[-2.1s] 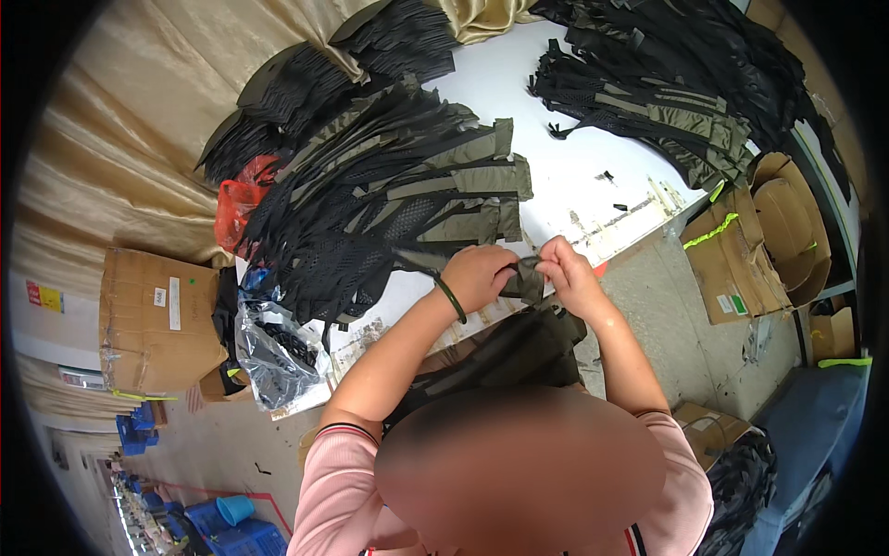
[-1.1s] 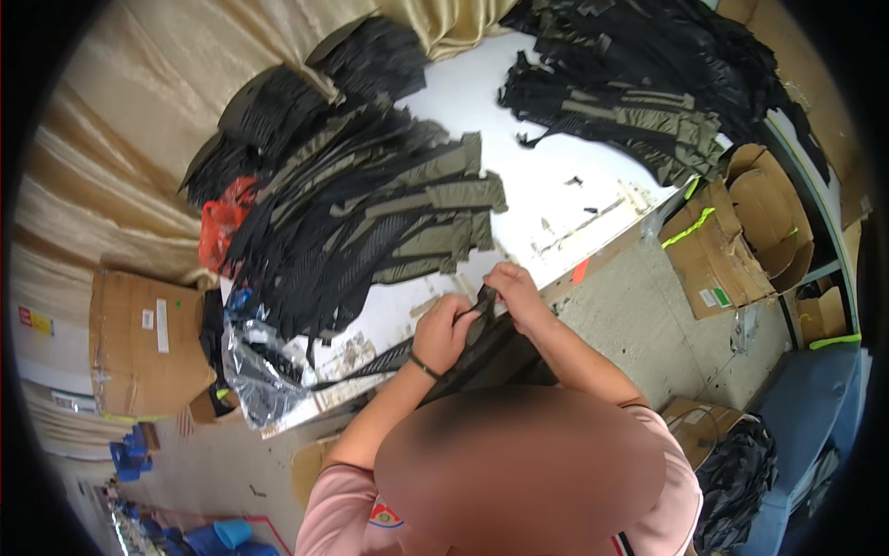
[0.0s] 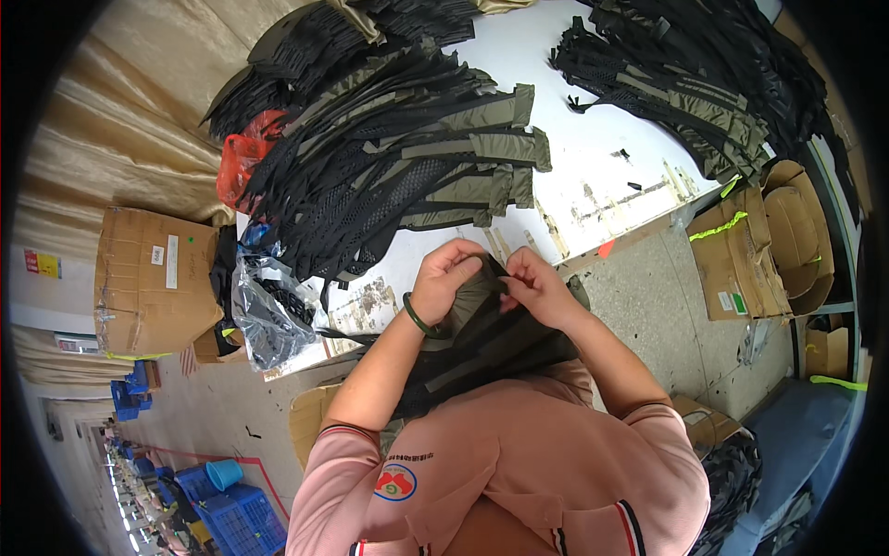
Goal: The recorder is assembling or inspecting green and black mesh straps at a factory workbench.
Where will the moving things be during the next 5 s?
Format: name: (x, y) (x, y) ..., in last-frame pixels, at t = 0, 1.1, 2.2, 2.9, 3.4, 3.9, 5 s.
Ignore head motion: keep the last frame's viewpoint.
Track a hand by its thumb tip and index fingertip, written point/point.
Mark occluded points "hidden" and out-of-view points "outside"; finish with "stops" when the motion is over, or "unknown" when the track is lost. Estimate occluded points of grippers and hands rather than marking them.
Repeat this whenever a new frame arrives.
olive green and black mesh strap: (465, 309) (488, 340) hidden hidden hidden hidden hidden
olive green and black mesh strap: hidden hidden (486, 286) (483, 308) (486, 307) (469, 300) (479, 280)
left hand: (478, 262)/(483, 253) (470, 366)/(457, 356) (523, 245)/(518, 241) (509, 270)/(495, 270) (510, 277)/(502, 269) (489, 251)/(499, 241) (481, 291)/(488, 296)
right hand: (502, 281)/(507, 275) (572, 297)/(581, 298) (540, 251)/(549, 220) (517, 242)/(528, 244) (516, 252)/(515, 269) (515, 270)/(509, 269) (547, 232)/(544, 234)

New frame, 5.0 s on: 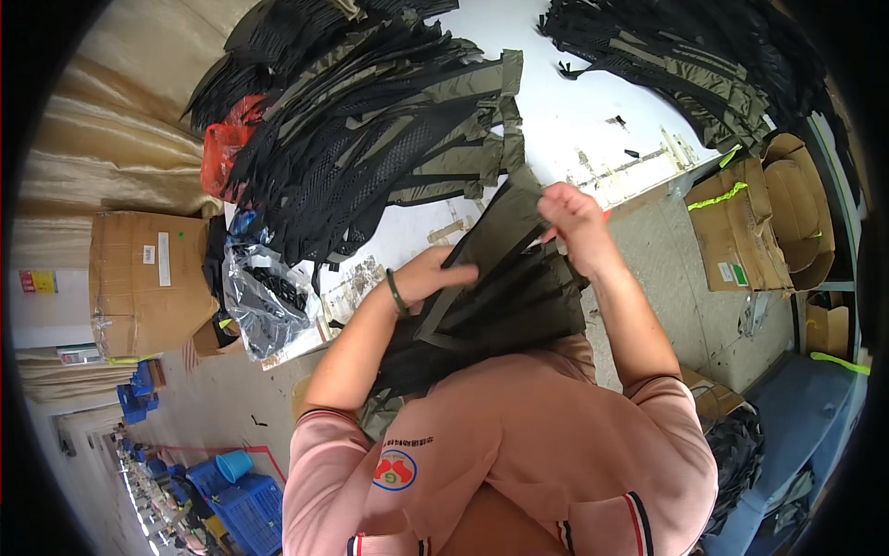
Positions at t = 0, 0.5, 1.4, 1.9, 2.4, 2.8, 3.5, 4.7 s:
olive green and black mesh strap: (472, 257) (469, 339) hidden hidden hidden hidden hidden hidden
olive green and black mesh strap: hidden hidden (482, 268) (484, 268) (474, 280) (469, 286) (461, 299) (463, 341)
left hand: (474, 268)/(482, 273) (437, 387)/(415, 373) (499, 238)/(492, 245) (496, 250)/(480, 254) (492, 254)/(493, 250) (478, 247)/(482, 238) (486, 252)/(497, 253) (397, 239)/(377, 209)
right hand: (541, 205)/(538, 207) (534, 130)/(548, 108) (515, 255)/(523, 227) (514, 225)/(522, 223) (516, 235)/(504, 242) (513, 260)/(509, 253) (518, 213)/(518, 200) (437, 158)/(428, 108)

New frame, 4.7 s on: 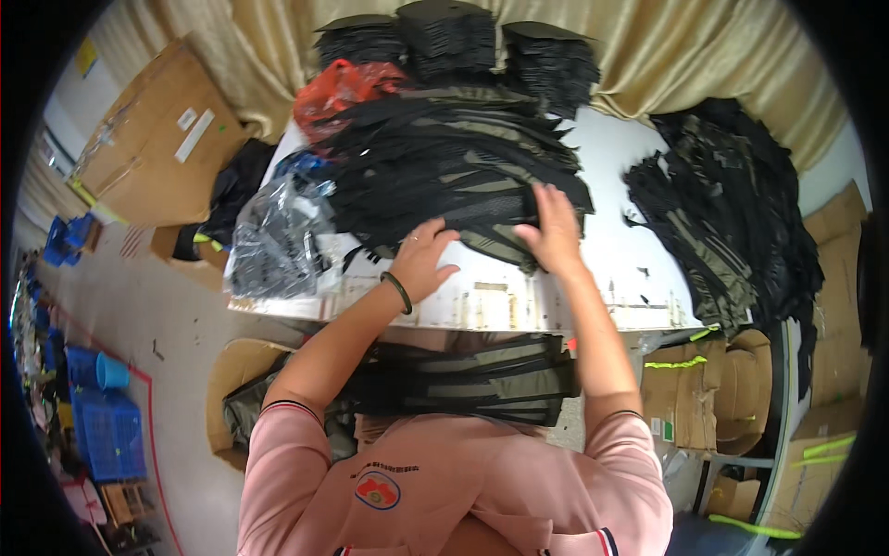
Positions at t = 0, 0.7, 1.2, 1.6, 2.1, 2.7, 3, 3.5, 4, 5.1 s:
olive green and black mesh strap: (472, 238) (485, 253) (484, 336) (494, 356) (499, 355) (497, 368) (501, 370) (468, 359) (453, 361) (471, 350)
left hand: (455, 270)/(456, 235) (460, 278)/(475, 266) (461, 362)/(459, 342) (518, 321)/(519, 312) (521, 330)/(508, 325) (510, 347)/(498, 340) (524, 353)/(512, 337) (506, 313)/(509, 303) (472, 331)/(484, 334) (495, 317)/(491, 319)
right hand: (522, 227)/(542, 187) (541, 255)/(525, 255) (550, 280)/(538, 281) (535, 319)/(551, 302) (530, 312)/(531, 308) (529, 319)/(532, 325) (523, 316)/(528, 330) (512, 352)/(499, 325) (482, 369)/(465, 329) (565, 297)/(555, 302)

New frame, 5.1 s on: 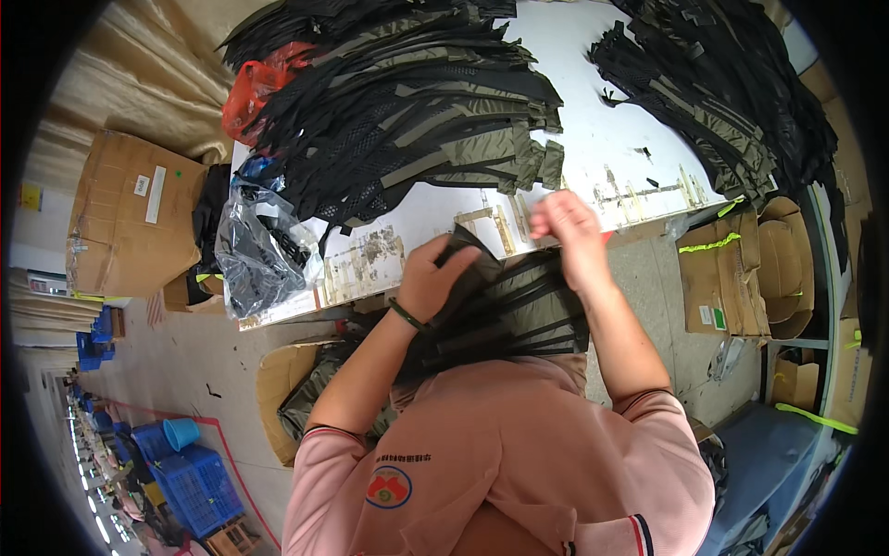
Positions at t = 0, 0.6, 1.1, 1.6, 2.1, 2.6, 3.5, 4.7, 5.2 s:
olive green and black mesh strap: (458, 292) (472, 306) (484, 324) hidden hidden hidden hidden hidden hidden
olive green and black mesh strap: hidden hidden hidden (444, 171) (496, 255) (499, 281) (473, 296) (479, 304) hidden
left hand: (473, 249)/(471, 252) (502, 292)/(481, 281) (462, 356)/(440, 346) (476, 208)/(473, 183) (518, 224)/(510, 223) (506, 260)/(495, 255) (494, 261)/(496, 253) (475, 347)/(458, 336) (460, 302)/(452, 298)
right hand: (545, 203)/(536, 212) (515, 233)/(520, 238) (565, 201)/(577, 204) (525, 192)/(535, 193) (534, 224)/(547, 200) (521, 220)/(526, 233) (509, 264)/(508, 262) (516, 138)/(503, 107) (448, 148)/(424, 122)

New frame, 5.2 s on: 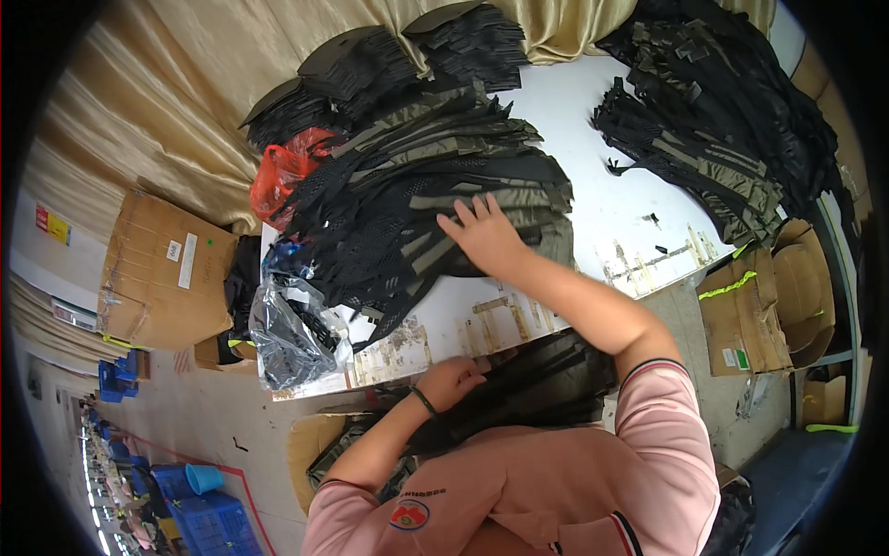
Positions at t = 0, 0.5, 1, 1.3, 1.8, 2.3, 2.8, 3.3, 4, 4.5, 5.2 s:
olive green and black mesh strap: hidden (467, 306) (487, 328) (531, 336) (539, 358) (538, 378) (509, 375) (517, 366) (561, 357) (511, 399) hidden
olive green and black mesh strap: hidden hidden hidden hidden hidden hidden hidden hidden hidden (503, 311) (520, 334)
pile of green and black mesh straps: (424, 208) (434, 237) (442, 227) stops
left hand: (483, 383)/(475, 379) (485, 379)/(488, 348) (525, 347)/(538, 317) (545, 335)/(533, 328) (560, 332)/(545, 329) (553, 363)/(534, 362) (521, 341)/(530, 334) (540, 343)/(543, 337) (518, 383)/(509, 358) (466, 423)/(454, 411) (556, 306)/(548, 305)
right hand: (469, 238)/(445, 215) (525, 300)/(518, 273) (553, 339)/(555, 321) (551, 337)/(567, 317) (577, 323)/(579, 303) (565, 327)/(568, 332) (552, 359)/(543, 359) (554, 335)/(561, 323) (676, 303)/(676, 305) (602, 306)/(618, 307) (568, 319)/(590, 302)

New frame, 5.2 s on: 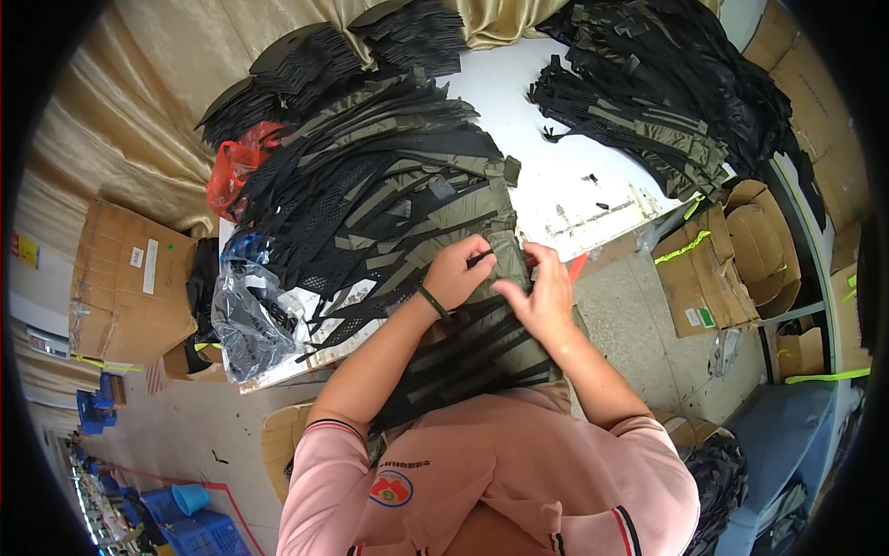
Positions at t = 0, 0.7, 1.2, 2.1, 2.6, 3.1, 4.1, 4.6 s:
olive green and black mesh strap: (465, 292) (486, 312) (454, 322) (460, 319) (468, 335) (470, 363) hidden hidden
olive green and black mesh strap: hidden hidden hidden hidden hidden (448, 276) (454, 292) (457, 292)
left hand: (496, 260)/(489, 260) (497, 298)/(485, 299) (464, 284)/(470, 275) (468, 273)/(477, 283) (474, 281)/(487, 298) (455, 411)/(433, 401) (487, 272)/(471, 268) (486, 302)/(474, 302)
right hand: (509, 270)/(528, 251) (509, 256)/(515, 271) (494, 313)/(480, 299) (524, 259)/(527, 262) (480, 305)/(483, 293) (544, 266)/(561, 268) (493, 271)/(508, 245) (494, 259)/(500, 270)

